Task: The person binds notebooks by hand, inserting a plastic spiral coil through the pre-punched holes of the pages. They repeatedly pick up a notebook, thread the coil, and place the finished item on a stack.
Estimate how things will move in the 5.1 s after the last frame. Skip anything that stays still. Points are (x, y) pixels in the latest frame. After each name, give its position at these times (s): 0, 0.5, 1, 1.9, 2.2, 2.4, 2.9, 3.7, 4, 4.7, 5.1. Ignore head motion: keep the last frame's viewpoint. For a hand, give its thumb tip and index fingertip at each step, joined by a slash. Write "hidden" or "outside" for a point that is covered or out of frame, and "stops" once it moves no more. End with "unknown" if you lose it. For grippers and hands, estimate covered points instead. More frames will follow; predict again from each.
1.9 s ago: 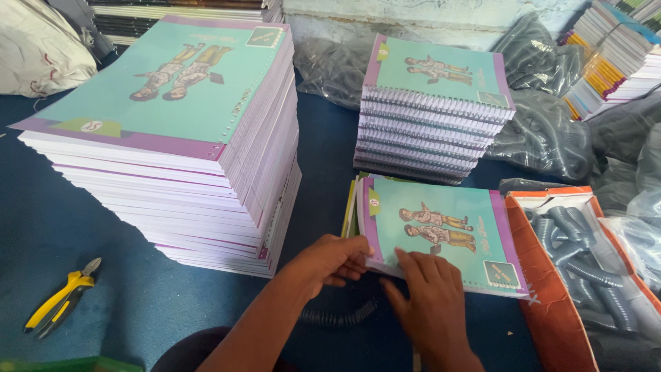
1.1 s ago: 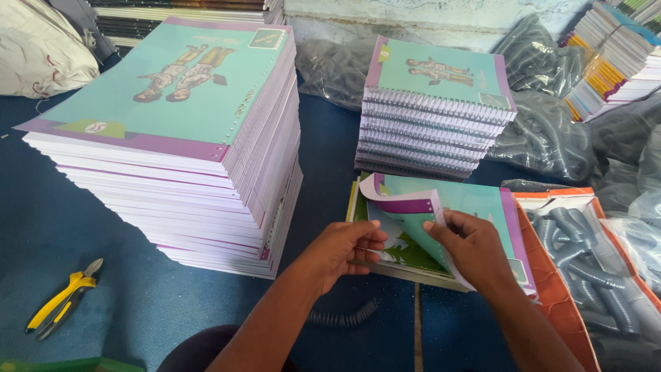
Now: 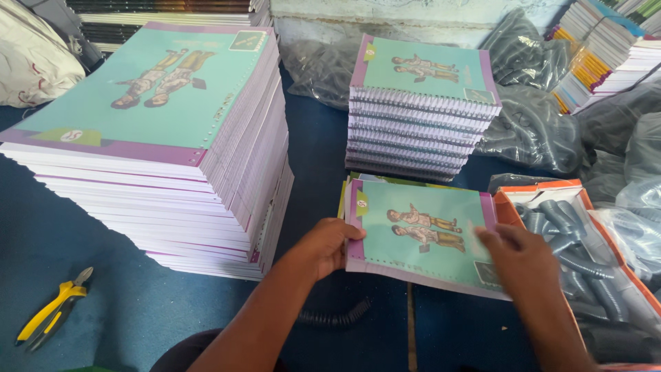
teal and purple hole-punched notebook: (427, 234) (432, 241) (447, 200) (448, 200) (447, 201) (446, 200) (447, 201) (444, 200) (443, 198) (437, 208) (437, 211)
left hand: (362, 231)/(364, 229) (357, 231)/(363, 233) (366, 208)/(371, 193) (371, 196)/(365, 181) (371, 197)/(369, 184) (371, 194)/(369, 183) (370, 192)/(369, 182) (365, 196)/(365, 182) (366, 203)/(362, 186) (371, 203)/(371, 191) (371, 205)/(371, 193)
right hand: (481, 233)/(496, 233) (522, 245)/(508, 266) (512, 226)/(509, 214) (511, 212)/(509, 200) (512, 212)/(507, 200) (508, 211)/(505, 200) (497, 210)/(497, 204) (492, 211)/(495, 199) (487, 216)/(489, 205) (490, 216)/(487, 210) (490, 216)/(489, 212)

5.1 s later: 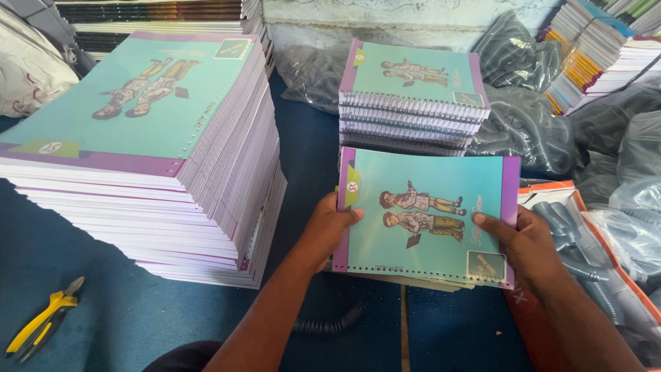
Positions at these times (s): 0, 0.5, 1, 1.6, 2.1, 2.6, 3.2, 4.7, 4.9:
teal and purple hole-punched notebook: (427, 216) (432, 197) (433, 203) (434, 203) (432, 202) (425, 205) (422, 231) stops
left hand: (360, 211)/(361, 198) (358, 203)/(356, 189) (355, 214)/(353, 193) (356, 210)/(355, 197) (355, 210)/(353, 195) (357, 207)/(354, 191) (362, 227)/(355, 219) (354, 233)/(340, 230) (354, 233)/(341, 230)
right hand: (480, 220)/(480, 216) (481, 212)/(485, 204) (474, 215)/(483, 206) (472, 216)/(480, 210) (466, 219)/(481, 211) (468, 218)/(475, 212) (459, 238)/(474, 233) (463, 227)/(475, 247) (464, 227)/(474, 248)

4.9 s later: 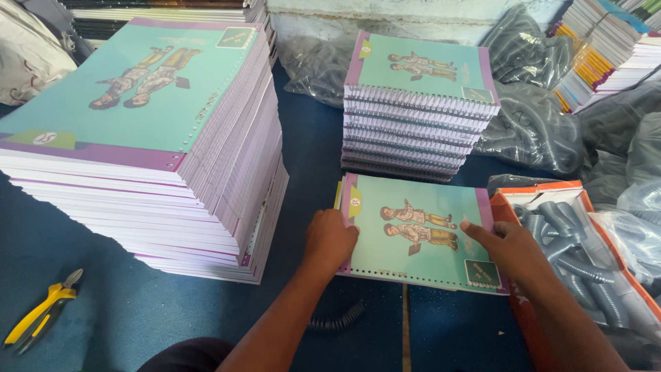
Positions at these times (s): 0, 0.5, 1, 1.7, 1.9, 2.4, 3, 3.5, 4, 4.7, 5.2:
dark plastic spiral coil: (328, 323) (328, 323) (316, 321) (290, 311) (291, 299) (288, 304) (292, 295) (294, 295) (296, 291) (292, 280) (285, 282)
left hand: (356, 229)/(342, 226) (309, 245)/(302, 240) (293, 257)/(293, 252) (324, 315)/(325, 296) (325, 301)/(323, 284) (325, 300)/(320, 278) (333, 291)/(331, 276) (334, 260)/(333, 272) (333, 261)/(331, 274) (327, 274)/(324, 267) (326, 276)/(323, 258)
right hand: (468, 225)/(478, 248) (465, 263)/(485, 257) (356, 303)/(366, 302) (336, 304)/(331, 302) (342, 295)/(335, 295) (342, 284)/(336, 286) (343, 281)/(337, 284) (340, 276)/(334, 283) (339, 275)/(326, 287) (345, 271)/(338, 282) (336, 281)/(335, 279)

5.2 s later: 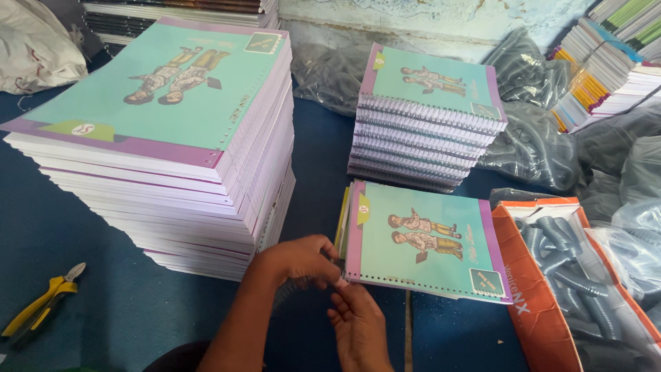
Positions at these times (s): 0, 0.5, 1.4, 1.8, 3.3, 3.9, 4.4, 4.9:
dark plastic spiral coil: (302, 283) (305, 285) (310, 285) (316, 286) (308, 284) (305, 286) (311, 285) (312, 287)
left hand: (339, 278)/(334, 262) (337, 271)/(335, 286) (345, 287)/(334, 287) (352, 268)/(339, 286) (343, 266)/(337, 269) (338, 267)/(333, 265) (340, 279)/(335, 275) (341, 276)/(337, 281)
right hand: (346, 284)/(343, 283) (351, 283)/(339, 285) (357, 273)/(341, 297) (357, 279)/(344, 283) (352, 286)/(352, 274) (346, 280)/(343, 281) (361, 276)/(346, 283) (359, 274)/(342, 280)

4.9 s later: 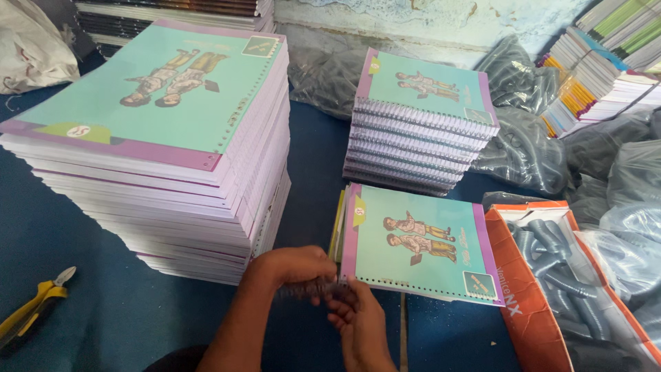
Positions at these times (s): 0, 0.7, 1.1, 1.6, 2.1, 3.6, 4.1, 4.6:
left hand: (336, 278)/(333, 283) (330, 289)/(321, 292) (328, 293)/(329, 275) (344, 275)/(334, 291) (338, 285)/(327, 289) (343, 289)/(330, 284) (342, 296)/(327, 293) (334, 298)/(330, 287)

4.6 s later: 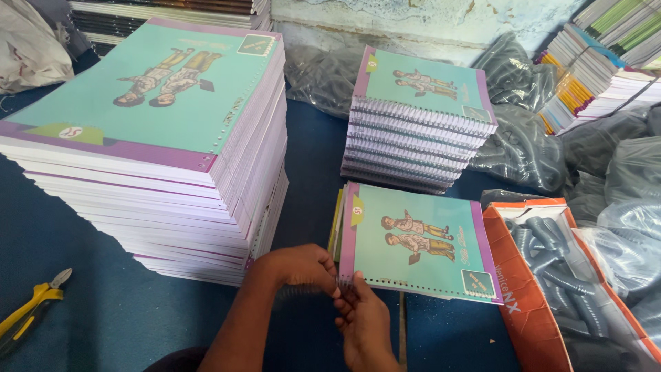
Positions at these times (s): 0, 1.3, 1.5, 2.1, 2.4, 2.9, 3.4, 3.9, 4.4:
dark plastic spiral coil: (306, 289) (318, 296) (317, 294) (308, 289) (303, 297) (309, 298) (304, 291) (308, 293) (310, 293)
left hand: (334, 296)/(330, 286) (352, 264)/(350, 272) (352, 267)/(350, 275) (347, 266)/(334, 276) (335, 286)/(328, 256) (333, 291)/(326, 256) (337, 294)/(329, 269) (342, 294)/(332, 283) (340, 296)/(329, 286)
right hand: (359, 273)/(343, 283) (359, 285)/(349, 289) (360, 281)/(349, 287) (353, 282)/(352, 274) (364, 271)/(347, 284) (352, 278)/(343, 289) (353, 273)/(339, 295) (368, 270)/(344, 298) (367, 274)/(344, 291)

